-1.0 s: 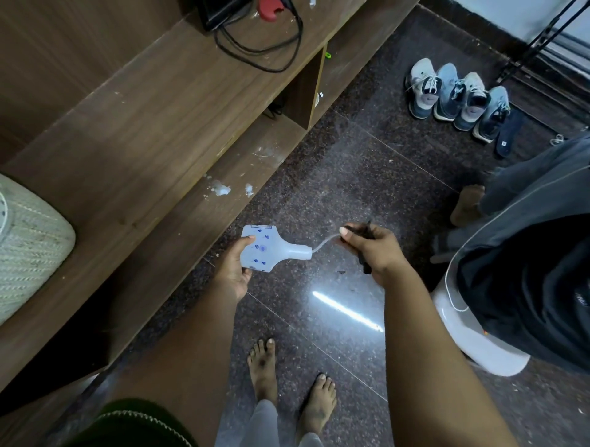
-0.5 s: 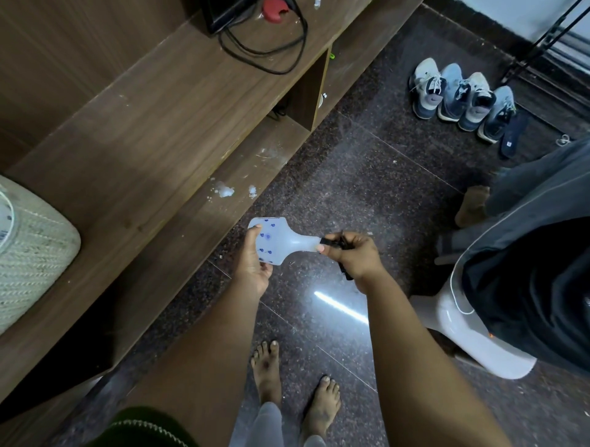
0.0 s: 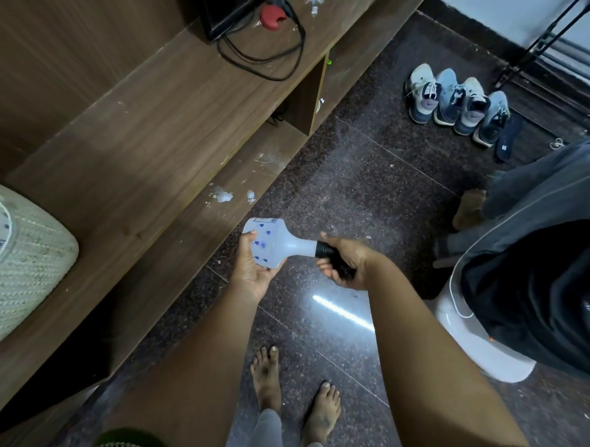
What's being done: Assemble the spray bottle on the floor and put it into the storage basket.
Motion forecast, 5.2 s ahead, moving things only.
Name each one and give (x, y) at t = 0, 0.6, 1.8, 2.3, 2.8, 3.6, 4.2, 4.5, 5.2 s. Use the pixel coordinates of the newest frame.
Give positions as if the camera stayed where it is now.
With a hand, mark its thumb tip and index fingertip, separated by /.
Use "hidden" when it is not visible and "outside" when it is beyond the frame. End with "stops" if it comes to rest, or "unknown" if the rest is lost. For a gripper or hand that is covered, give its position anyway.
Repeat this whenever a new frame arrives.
white plastic bottle with blue pattern: (275, 243) (271, 238) (275, 241) (243, 241) outside outside outside outside outside
black trigger spray head: (334, 257) (329, 219) (327, 198) (291, 189) outside outside outside outside outside
left hand: (258, 232)/(268, 229) (247, 230)/(264, 228) (258, 228)/(279, 231) (216, 231)/(251, 232) outside/(3, 263) outside outside outside outside
right hand: (319, 233)/(315, 263) (318, 235)/(325, 206) (310, 204)/(298, 207) (270, 202)/(265, 200) outside outside outside outside outside

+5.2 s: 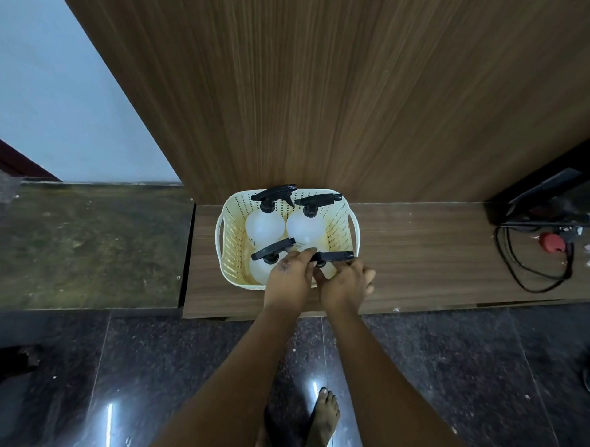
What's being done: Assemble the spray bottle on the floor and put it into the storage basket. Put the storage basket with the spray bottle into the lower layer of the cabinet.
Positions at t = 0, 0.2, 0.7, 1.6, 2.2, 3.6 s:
white plastic bottle with blue pattern: (319, 270) (322, 268) (314, 266) (317, 312) outside (313, 302)
black trigger spray head: (330, 257) (331, 253) (329, 250) (335, 292) (355, 427) (316, 294)
cream woven plastic basket: (287, 240) (287, 240) (287, 240) (293, 276) (312, 398) (297, 298)
left hand: (310, 258)/(312, 245) (321, 257)/(314, 250) (286, 249)/(276, 235) (215, 289)/(217, 274) (243, 434)/(246, 427) (275, 316)/(259, 302)
right hand: (315, 267)/(328, 264) (313, 264)/(330, 259) (367, 250)/(365, 239) (371, 281)/(360, 269) (393, 416)/(381, 407) (340, 306)/(348, 295)

